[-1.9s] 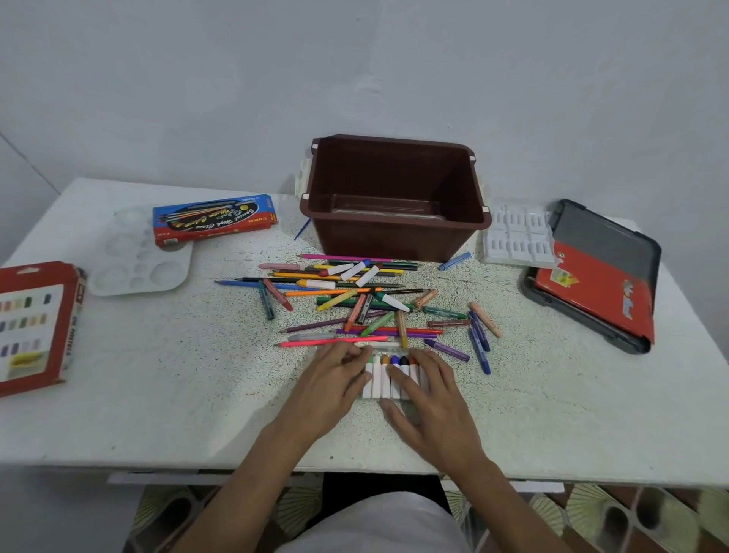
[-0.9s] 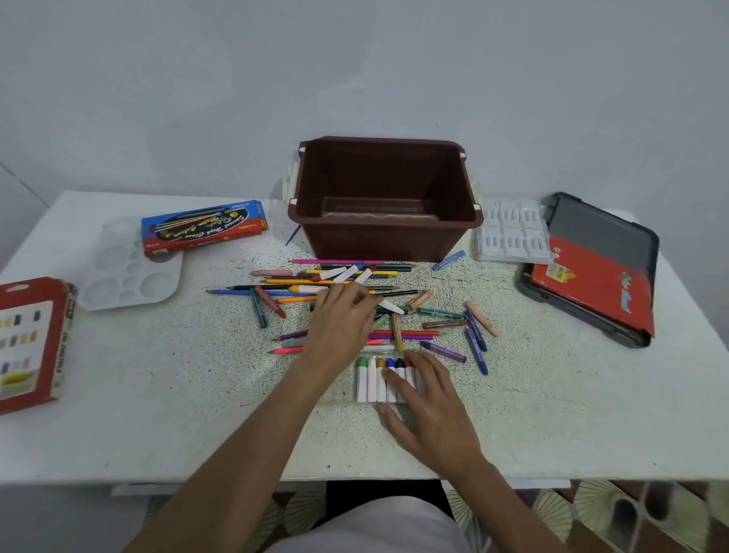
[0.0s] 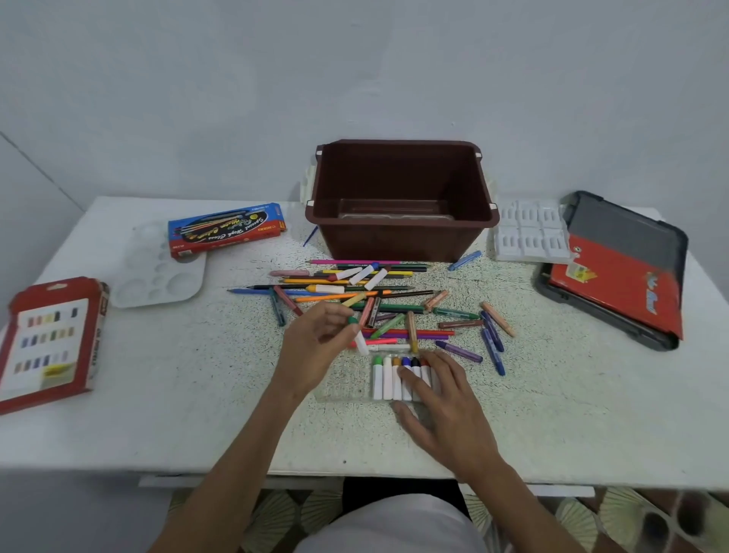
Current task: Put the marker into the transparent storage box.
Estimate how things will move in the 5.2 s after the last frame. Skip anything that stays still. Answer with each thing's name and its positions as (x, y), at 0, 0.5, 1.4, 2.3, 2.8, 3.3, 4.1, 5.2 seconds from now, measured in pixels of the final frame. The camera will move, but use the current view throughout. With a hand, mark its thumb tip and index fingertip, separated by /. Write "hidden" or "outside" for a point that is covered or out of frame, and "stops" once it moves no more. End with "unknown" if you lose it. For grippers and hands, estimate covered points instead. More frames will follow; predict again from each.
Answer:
white marker with dark green cap: (359, 337) (369, 381) stops
white marker with brown cap: (376, 279) (376, 279) (376, 279) (380, 276) (358, 320) (357, 372) (360, 384) (359, 379)
left hand: (355, 331)/(352, 318) (370, 369)/(372, 350) (363, 365)/(364, 357) (373, 277)/(379, 260) (361, 326)/(362, 297) (359, 372)/(362, 337) (359, 382)/(359, 360) (317, 285)/(319, 277)

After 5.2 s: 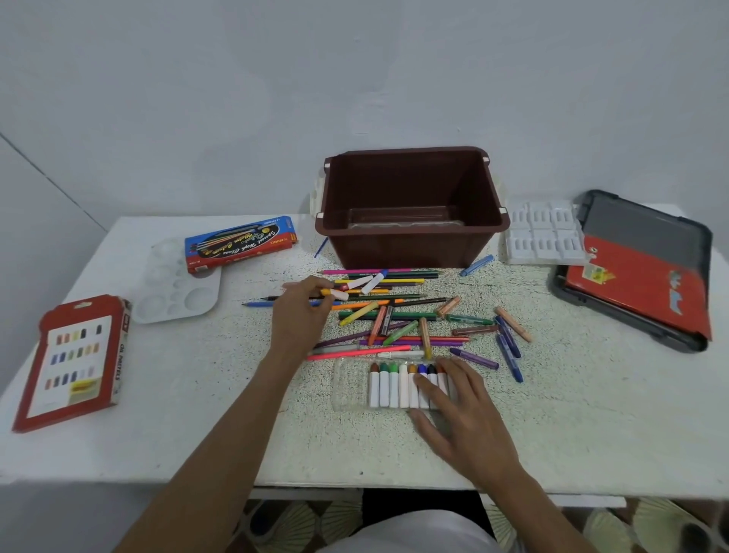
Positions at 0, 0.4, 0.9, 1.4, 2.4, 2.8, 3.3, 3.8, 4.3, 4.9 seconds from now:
white marker with yellow cap: (335, 294) (344, 316) (361, 382) stops
white marker with blue cap: (374, 282) (374, 282) (374, 282) (374, 282) (374, 282) (378, 278) (360, 287) (345, 361) (354, 383) (356, 386)
left hand: (330, 293)/(331, 285) (336, 316)/(335, 297) (359, 371)/(362, 355) (364, 388)/(365, 356) (357, 310)/(360, 300) (374, 280)/(374, 269) (368, 298)/(358, 274) (359, 371)/(350, 340) (365, 380)/(353, 356) (353, 384)/(354, 360)

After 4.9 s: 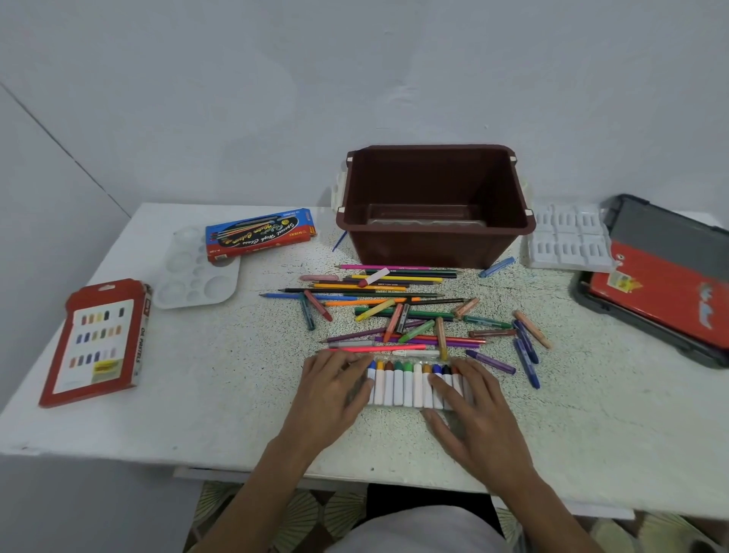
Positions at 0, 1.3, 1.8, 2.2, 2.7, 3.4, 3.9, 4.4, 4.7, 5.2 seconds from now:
white marker with red cap: (375, 276) (375, 278) (342, 300) (356, 364) (358, 379) (359, 379) (358, 374) stops
left hand: (369, 380)/(369, 356) (361, 284)/(353, 278) (329, 286)/(332, 280) (354, 347)/(355, 340) (352, 363)/(356, 350) (356, 382)/(360, 371) (359, 386)/(362, 369) (374, 406)/(383, 377) (374, 408)/(384, 378) (373, 402)/(379, 372)
right hand: (430, 411)/(436, 376) (429, 412)/(436, 377) (429, 412)/(437, 376) (429, 412)/(436, 376) (429, 411)/(436, 376) (429, 410)/(437, 373) (397, 425)/(398, 379) (397, 424)/(396, 378) stops

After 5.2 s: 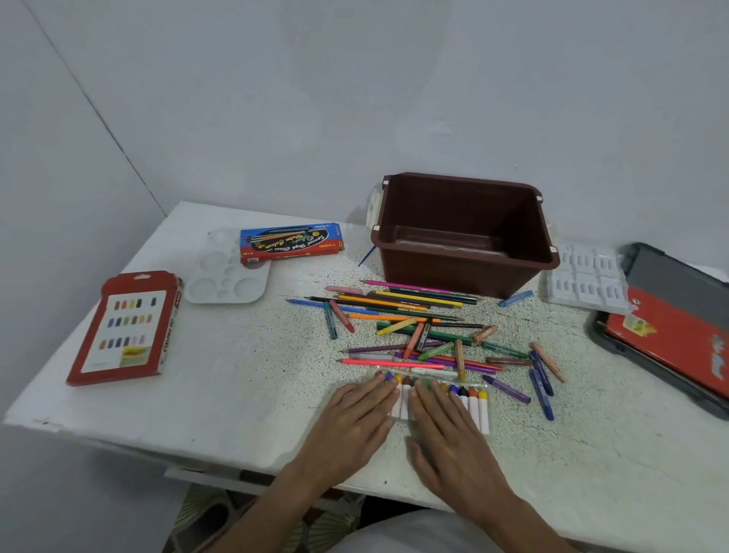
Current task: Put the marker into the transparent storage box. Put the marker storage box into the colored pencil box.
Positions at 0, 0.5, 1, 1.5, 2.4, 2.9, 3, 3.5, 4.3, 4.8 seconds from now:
blue and red Water Colour box: (292, 242) (292, 242) (292, 242) (292, 240) (345, 315) (390, 343) (394, 352) (400, 376) (408, 389) (397, 383)
left hand: (389, 416)/(397, 387) (303, 327)/(317, 323) (262, 252)/(258, 246) (255, 241)/(247, 234) (286, 300)/(279, 289) (315, 328)/(322, 324) (319, 335)/(327, 333) (344, 368)/(337, 336) (416, 427)/(390, 337) (407, 422)/(404, 338)
right hand: (410, 436)/(413, 390) (370, 353)/(370, 312) (322, 259)/(331, 232) (317, 244)/(315, 234) (398, 303)/(389, 297) (462, 348)/(453, 345) (471, 355)/(461, 357) (473, 387)/(469, 373) (469, 400)/(472, 391) (467, 401)/(469, 365)

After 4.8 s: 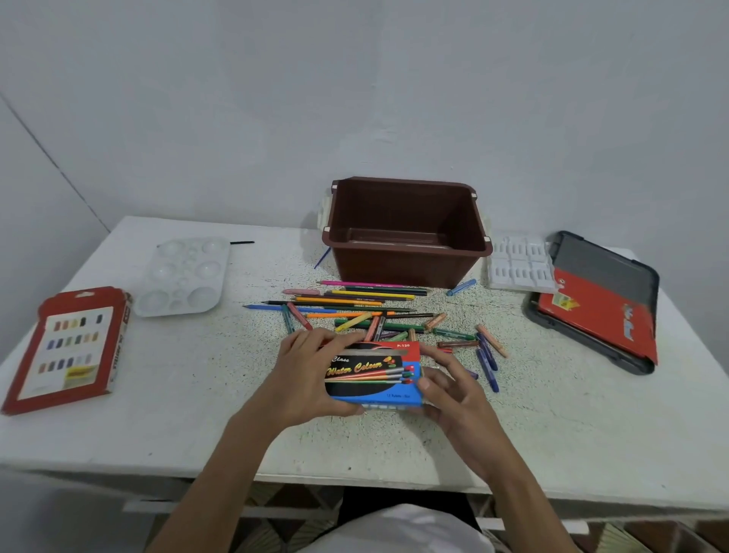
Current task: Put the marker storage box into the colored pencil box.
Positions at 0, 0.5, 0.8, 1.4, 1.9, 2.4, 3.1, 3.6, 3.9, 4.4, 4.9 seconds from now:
white marker with dark green cap: hidden hidden hidden (375, 392) (406, 404) (422, 398) (424, 400) (418, 406) (413, 403) hidden hidden
white marker with brown cap: hidden hidden hidden (366, 391) (397, 402) (413, 396) (414, 398) (409, 406) (404, 402) hidden hidden
white marker with yellow cap: hidden hidden hidden (357, 389) (387, 399) (403, 393) (405, 396) (400, 406) (394, 401) hidden hidden
white marker with blue cap: hidden hidden hidden (347, 393) (378, 397) (394, 391) (396, 396) (390, 406) (385, 402) hidden hidden
white marker with red cap: hidden hidden hidden (338, 394) (370, 395) (385, 389) (387, 394) (381, 406) hidden hidden hidden
transparent plastic marker tray: (384, 407) (384, 407) (384, 407) (387, 390) (417, 402) (431, 397) (434, 399) (426, 404) (416, 403) (398, 406) (411, 405)
blue and red Water Colour box: (354, 373) (353, 361) (335, 357) (277, 375) (277, 393) (291, 401) (310, 395) (312, 395) (316, 396) (319, 398) (322, 397)
left hand: (364, 407)/(358, 330) (371, 399)/(364, 321) (356, 393)/(341, 320) (301, 406)/(289, 342) (303, 429)/(298, 361) (317, 429)/(315, 362) (335, 426)/(334, 358) (337, 423)/(338, 357) (339, 425)/(341, 360) (343, 427)/(344, 360) (347, 425)/(346, 358)
right hand: (415, 378)/(417, 347) (432, 369)/(420, 349) (414, 376)/(402, 355) (378, 424)/(375, 380) (410, 428)/(397, 375) (417, 422)/(412, 371) (424, 422)/(413, 374) (425, 427)/(404, 381) (415, 425)/(401, 377) (387, 431)/(385, 381) (432, 391)/(432, 375)

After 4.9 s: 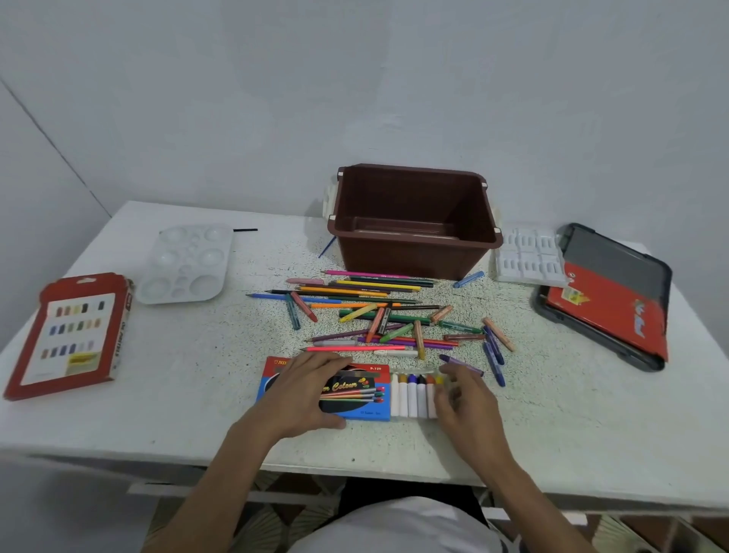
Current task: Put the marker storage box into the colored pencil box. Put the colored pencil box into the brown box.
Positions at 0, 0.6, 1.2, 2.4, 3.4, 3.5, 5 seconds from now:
transparent plastic marker tray: (415, 398) (400, 390) hidden hidden hidden hidden hidden
blue and red Water Colour box: (326, 389) (329, 389) (330, 388) (330, 387) (329, 392) (330, 392) (415, 197)
left hand: (350, 417)/(350, 349) (353, 417)/(353, 350) (356, 417)/(354, 351) (356, 417)/(354, 352) (368, 415)/(357, 359) (353, 395)/(343, 362) (384, 181)/(386, 179)
right hand: (437, 385)/(437, 368) (401, 390)/(389, 369) (400, 388)/(398, 383) (398, 392)/(389, 380) (392, 385)/(388, 380) (393, 384)/(389, 374) (456, 197)/(458, 188)

